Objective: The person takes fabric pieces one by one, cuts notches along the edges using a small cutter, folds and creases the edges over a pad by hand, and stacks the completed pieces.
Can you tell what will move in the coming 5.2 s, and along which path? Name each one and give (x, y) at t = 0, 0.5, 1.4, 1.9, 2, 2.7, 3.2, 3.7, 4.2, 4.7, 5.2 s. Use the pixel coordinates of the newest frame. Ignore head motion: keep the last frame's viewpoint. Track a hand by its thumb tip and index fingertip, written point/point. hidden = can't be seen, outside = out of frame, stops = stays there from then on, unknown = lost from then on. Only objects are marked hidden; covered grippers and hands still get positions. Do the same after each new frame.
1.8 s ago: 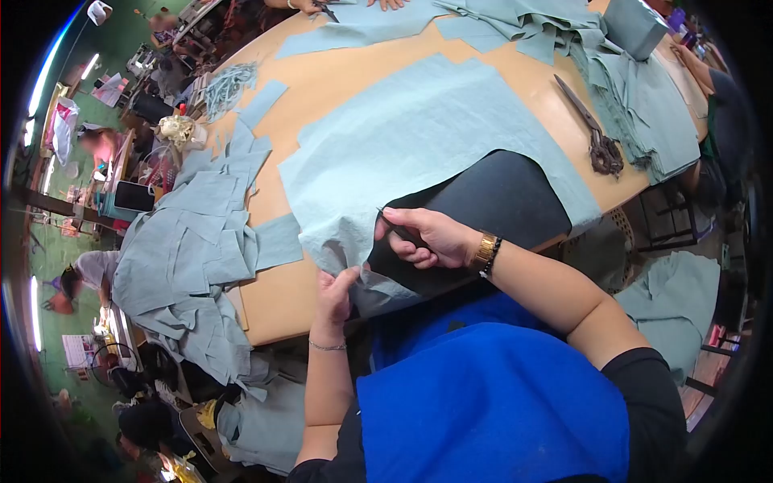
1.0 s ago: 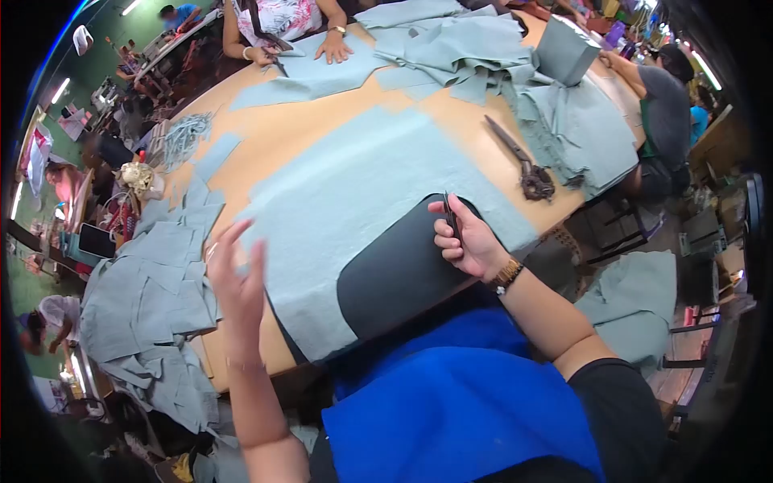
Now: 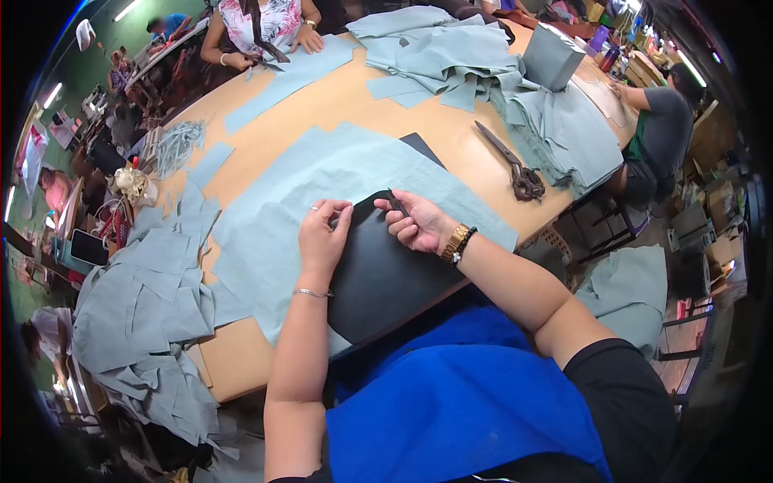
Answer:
small black thread snips: (397, 205) (400, 209) (400, 209) (392, 206) (394, 208) (475, 157) (483, 153) stops
pale blue-green fabric panel with U-shaped cutout: (335, 176) (324, 178) (323, 177) (321, 179) (320, 180) (333, 186) (305, 220) (299, 279) (306, 271) (296, 274) (293, 286)
left hand: (347, 208)/(346, 207) (347, 208)/(345, 208) (346, 208)/(345, 207) (347, 208)/(345, 208) (347, 208)/(345, 207) (338, 231)/(337, 207) (316, 175)/(271, 165) (377, 306)/(332, 281) (409, 250)/(391, 243) (367, 257)/(371, 247) (356, 260)/(369, 255)
right hand: (393, 190)/(380, 203) (396, 194)/(382, 208) (395, 195)/(383, 208) (387, 194)/(376, 206) (391, 195)/(380, 207) (468, 155)/(473, 157) (399, 255)/(397, 213) (453, 178)/(446, 169) (433, 176)/(418, 156) (409, 233)/(402, 233) (419, 246)/(399, 243)

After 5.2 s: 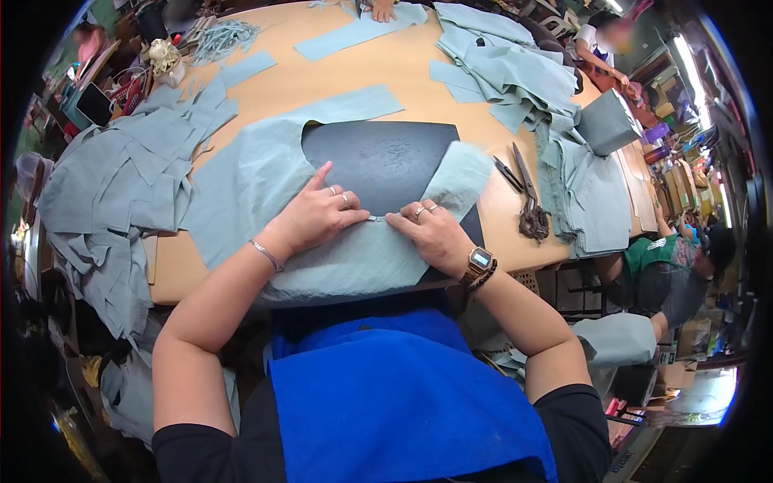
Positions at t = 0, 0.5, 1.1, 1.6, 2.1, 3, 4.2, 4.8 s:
pale blue-green fabric panel with U-shaped cutout: (275, 215) (279, 220) (288, 234) (293, 225) (363, 221) (404, 221) (419, 216) (407, 222)
left hand: (347, 216)/(361, 218) (330, 208)/(344, 207) (329, 199)/(339, 198) (290, 173)/(295, 154) (343, 282)/(329, 221) (365, 195)/(369, 188) (328, 222)/(333, 213) (293, 230)/(300, 227)
right hand: (413, 230)/(396, 219) (394, 236)/(380, 215) (382, 227)/(358, 203) (416, 257)/(419, 243) (414, 186)/(420, 166) (392, 207)/(393, 172) (338, 246)/(348, 202) (325, 269)/(326, 219)

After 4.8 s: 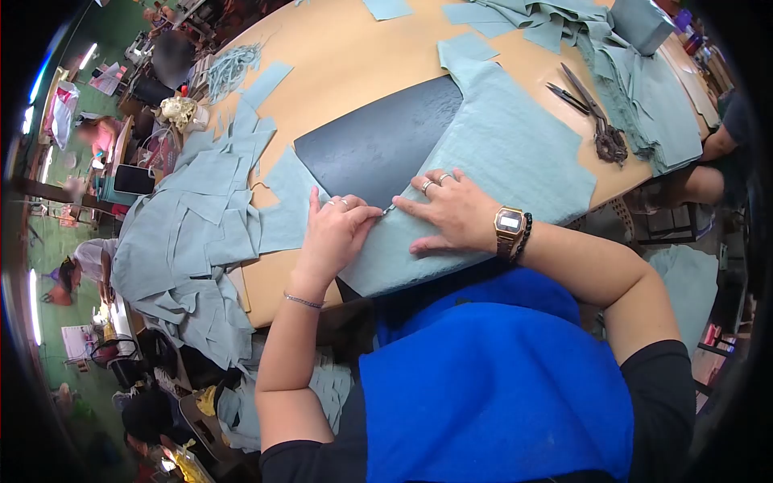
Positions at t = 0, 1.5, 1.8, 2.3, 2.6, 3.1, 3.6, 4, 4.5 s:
pale blue-green fabric panel with U-shaped cutout: (483, 181) (372, 251) (257, 384) (276, 415) (252, 421) stops
pale blue-green fabric panel with U-shaped cutout: (179, 242) (179, 242) (179, 242) (179, 242) (179, 242) (175, 235) (183, 215) (270, 257) (314, 222)
left hand: (370, 221)/(376, 215) (281, 284)/(281, 269) (184, 430)/(182, 418) (211, 405)/(205, 412) (197, 349)/(205, 347) (211, 169)/(209, 178) (318, 127)/(319, 136) (418, 242)/(403, 239) (261, 257)/(217, 244)
right hand: (414, 250)/(401, 199) (381, 270)/(355, 220) (425, 196)/(407, 163) (444, 205)/(430, 173) (442, 204)/(432, 174) (441, 201)/(432, 174) (451, 168)/(442, 144) (374, 201)/(366, 155) (461, 110)/(448, 96)

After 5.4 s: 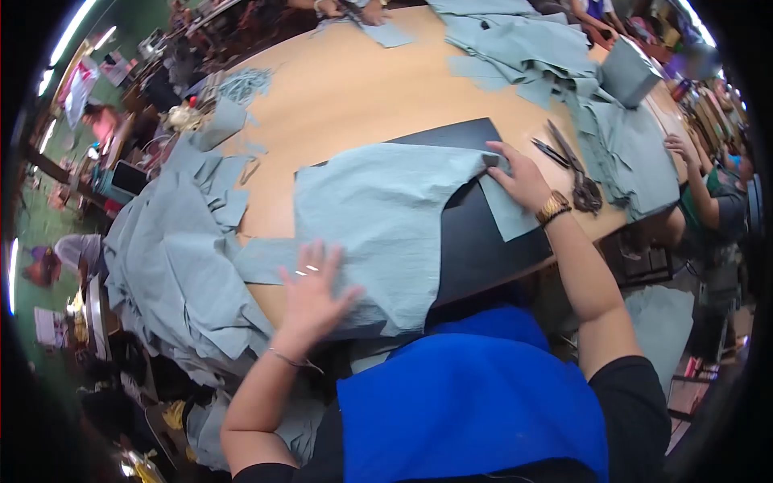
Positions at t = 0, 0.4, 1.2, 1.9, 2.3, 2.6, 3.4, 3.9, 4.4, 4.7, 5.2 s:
small black thread snips: (551, 153) (550, 151) (553, 141) (411, 234) (429, 237) (413, 228) (404, 226) (410, 228) (485, 200) (484, 185) (471, 179)
pale blue-green fabric panel with U-shaped cutout: (380, 223) (380, 172) (370, 158) (376, 146) (364, 146) (366, 148) (367, 150) (367, 147) (386, 176) (394, 156) (391, 154)
left hand: (344, 282)/(318, 237) (357, 186)/(351, 139) (344, 265)/(327, 257) (387, 246)/(380, 229) (358, 240)/(364, 230) (363, 244)/(361, 229) (365, 246)/(358, 225) (364, 245)/(361, 226) (318, 315)/(305, 309) (416, 194)/(409, 186) (425, 184)/(422, 180)
right hand: (495, 170)/(493, 147) (558, 163)/(558, 141) (550, 148)/(541, 144) (384, 253)/(404, 246) (417, 227)/(411, 249) (402, 215)/(391, 236) (394, 213)/(392, 236) (397, 215)/(396, 238) (475, 183)/(464, 201) (479, 167)/(468, 182) (464, 162)/(452, 179)

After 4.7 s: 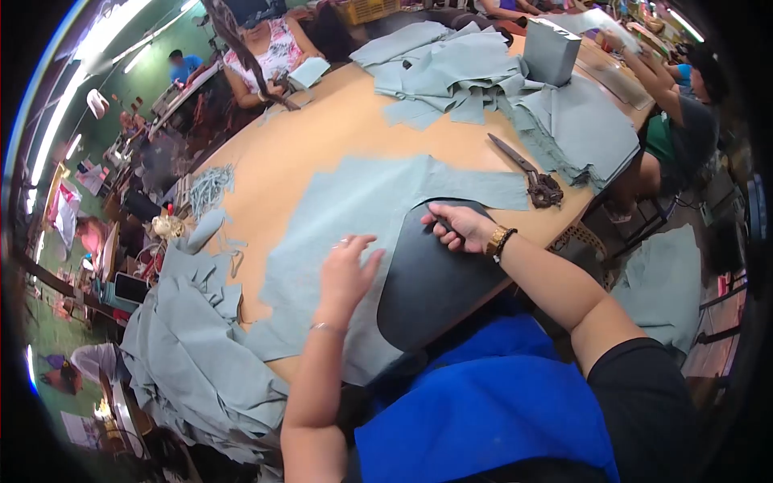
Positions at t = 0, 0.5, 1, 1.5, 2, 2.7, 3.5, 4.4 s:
small black thread snips: (440, 220) (426, 219) (422, 220) (424, 223) (423, 222) (443, 207) (484, 146) (484, 146)
pale blue-green fabric panel with U-shaped cutout: (350, 223) (349, 221) (346, 221) (343, 223) (345, 220) (347, 229) (329, 278) (342, 297)
left hand: (379, 250)/(371, 245) (386, 238)/(383, 235) (386, 238)/(383, 237) (384, 239)/(381, 236) (385, 238)/(382, 236) (386, 260)/(380, 241) (355, 304)/(312, 275) (429, 288)/(412, 265)
right hand: (431, 205)/(426, 222) (416, 206)/(410, 224) (414, 208)/(410, 225) (413, 211)/(410, 228) (414, 209)/(411, 228) (432, 196)/(430, 210) (433, 270)/(430, 247) (473, 201)/(463, 197)

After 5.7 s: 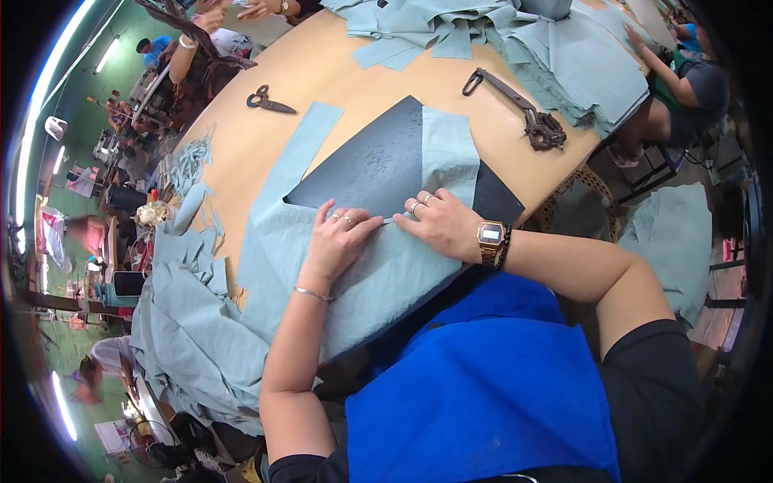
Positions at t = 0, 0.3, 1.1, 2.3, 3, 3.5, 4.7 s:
pale blue-green fabric panel with U-shaped cutout: (326, 272) (316, 270) (325, 270) (407, 234) (401, 240) (395, 250) (390, 239)
left hand: (364, 229)/(379, 221) (339, 224)/(351, 218) (308, 221)/(305, 211) (360, 235)/(360, 225) (358, 249)/(357, 239) (353, 269)/(350, 259) (317, 299)/(321, 293)
right hand: (420, 229)/(405, 215) (411, 230)/(393, 216) (446, 238)/(447, 221) (390, 192)/(373, 182) (386, 246)/(364, 213) (383, 253)/(362, 209) (387, 321)/(339, 279)

